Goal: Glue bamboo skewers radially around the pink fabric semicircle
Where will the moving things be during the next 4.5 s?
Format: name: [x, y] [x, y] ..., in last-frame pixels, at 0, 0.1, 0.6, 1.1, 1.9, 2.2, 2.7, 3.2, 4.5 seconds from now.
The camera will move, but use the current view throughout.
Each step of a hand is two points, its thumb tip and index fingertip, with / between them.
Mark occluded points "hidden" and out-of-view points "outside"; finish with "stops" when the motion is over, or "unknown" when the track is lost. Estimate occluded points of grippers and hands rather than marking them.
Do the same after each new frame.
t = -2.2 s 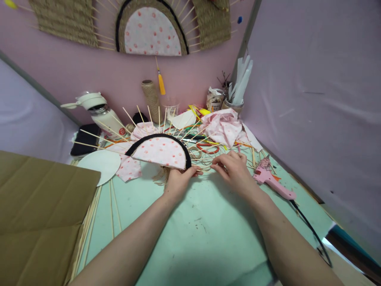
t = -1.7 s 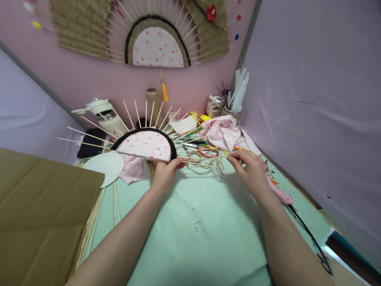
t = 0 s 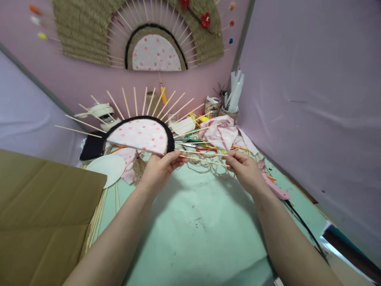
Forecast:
pink fabric semicircle fan with bamboo skewers: [140, 135] [153, 140] [188, 159] [189, 160] [169, 149] [168, 151] [171, 154] [177, 155] [168, 135]
pink hot glue gun: [274, 187] [274, 187] [274, 187] [274, 187] [274, 187] [274, 187] [274, 187] [274, 187] [260, 176]
length of jute twine: [206, 164] [207, 165] [220, 166] [220, 166] [209, 161] [206, 160] [205, 160] [207, 158] [204, 162]
left hand: [183, 152]/[184, 154] [191, 157]/[192, 159] [220, 184]/[221, 183] [218, 183]/[221, 185] [204, 167]/[205, 166] [200, 165]/[202, 165] [200, 165]/[201, 164] [209, 180]/[204, 178] [181, 136]/[183, 135]
right hand: [224, 155]/[225, 160] [226, 153]/[227, 158] [227, 154]/[229, 155] [228, 152]/[231, 154] [218, 163]/[216, 157] [212, 169]/[211, 164] [210, 173]/[213, 163] [216, 163]/[215, 160] [265, 180]/[266, 177]

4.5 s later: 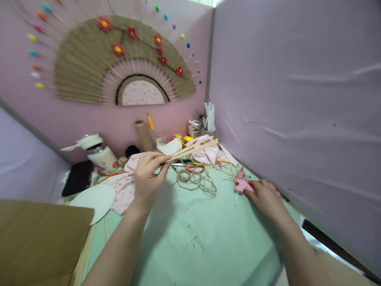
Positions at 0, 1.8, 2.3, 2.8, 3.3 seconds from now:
pink hot glue gun: [243, 184] [228, 197] stops
right hand: [247, 187]/[248, 184] [297, 227]/[298, 221] outside outside [237, 210]/[234, 195]

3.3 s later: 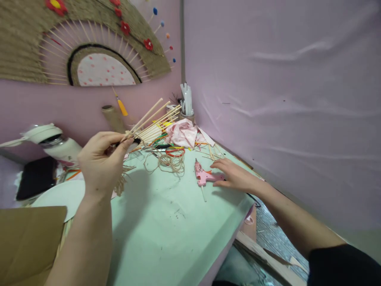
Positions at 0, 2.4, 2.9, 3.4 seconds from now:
pink fabric semicircle fan with bamboo skewers: [130, 141] [71, 148] [77, 146] [70, 149]
pink hot glue gun: [206, 176] [167, 154] [176, 156] [175, 155]
left hand: [132, 139]/[130, 137] [85, 143]/[64, 131] [92, 150]/[83, 136] [87, 151]/[84, 140]
right hand: [212, 183]/[210, 171] [148, 171]/[129, 151] [157, 170]/[142, 148] [156, 172]/[144, 153]

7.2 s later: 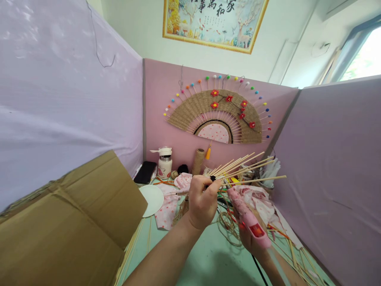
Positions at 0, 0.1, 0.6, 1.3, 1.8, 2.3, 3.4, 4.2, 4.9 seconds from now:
pink fabric semicircle fan with bamboo skewers: [210, 180] [210, 180] [215, 181] [226, 187] [227, 198] [216, 222] [215, 224] [212, 236] [210, 229]
pink hot glue gun: [259, 218] [261, 217] [270, 215] hidden hidden [296, 264] stops
length of jute twine: [228, 226] [228, 226] [228, 226] [228, 226] [236, 232] [244, 245] [253, 235] [237, 232] [244, 235]
left hand: [215, 184]/[225, 181] [215, 184]/[224, 181] [216, 183]/[227, 181] [226, 192]/[239, 191] [234, 208]/[244, 210] [239, 255]/[253, 258] [236, 260]/[251, 261] [230, 285]/[248, 285] [241, 280]/[241, 267]

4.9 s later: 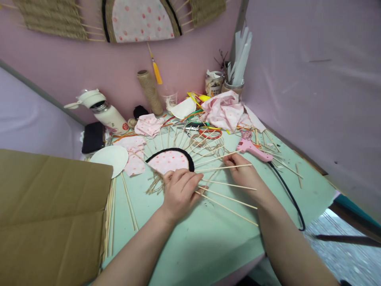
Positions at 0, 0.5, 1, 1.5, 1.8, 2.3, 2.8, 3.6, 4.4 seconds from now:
pink hot glue gun: [252, 149] [252, 149] [248, 146] [264, 145] [284, 150] [251, 168] [237, 192] stops
length of jute twine: [210, 148] [212, 153] [210, 158] stops
left hand: [204, 184]/[203, 176] [195, 183]/[201, 178] [194, 185]/[200, 180] stops
right hand: [226, 161]/[224, 162] [241, 173]/[233, 172] [248, 152]/[253, 145] [264, 148]/[265, 145] [281, 150]/[275, 153] [259, 181]/[263, 196] [249, 200]/[262, 220] [248, 202]/[263, 221] [247, 203]/[262, 221]

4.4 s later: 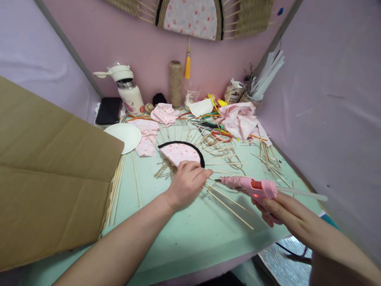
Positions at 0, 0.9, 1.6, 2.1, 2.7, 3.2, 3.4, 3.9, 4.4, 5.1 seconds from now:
pink hot glue gun: [251, 188] [311, 167] [277, 160] [283, 165] stops
length of jute twine: [223, 153] [223, 153] [223, 153] [223, 153] [227, 160] [227, 157] [226, 157] [226, 156] stops
left hand: [206, 177]/[212, 172] [205, 176]/[213, 172] [205, 176]/[212, 173] [205, 175]/[211, 173] [204, 176]/[209, 178] [207, 180]/[208, 183] [208, 182]/[209, 184] [208, 181]/[214, 181] [208, 182]/[215, 180] [206, 180]/[213, 178]
right hand: [258, 197]/[264, 218] [302, 171]/[296, 185] [275, 163]/[281, 157] [265, 170]/[249, 168] [225, 177]/[219, 172] [221, 175]/[221, 179] [219, 174]/[218, 178] [216, 173]/[219, 180] [217, 173]/[217, 178] [223, 166]/[224, 169]

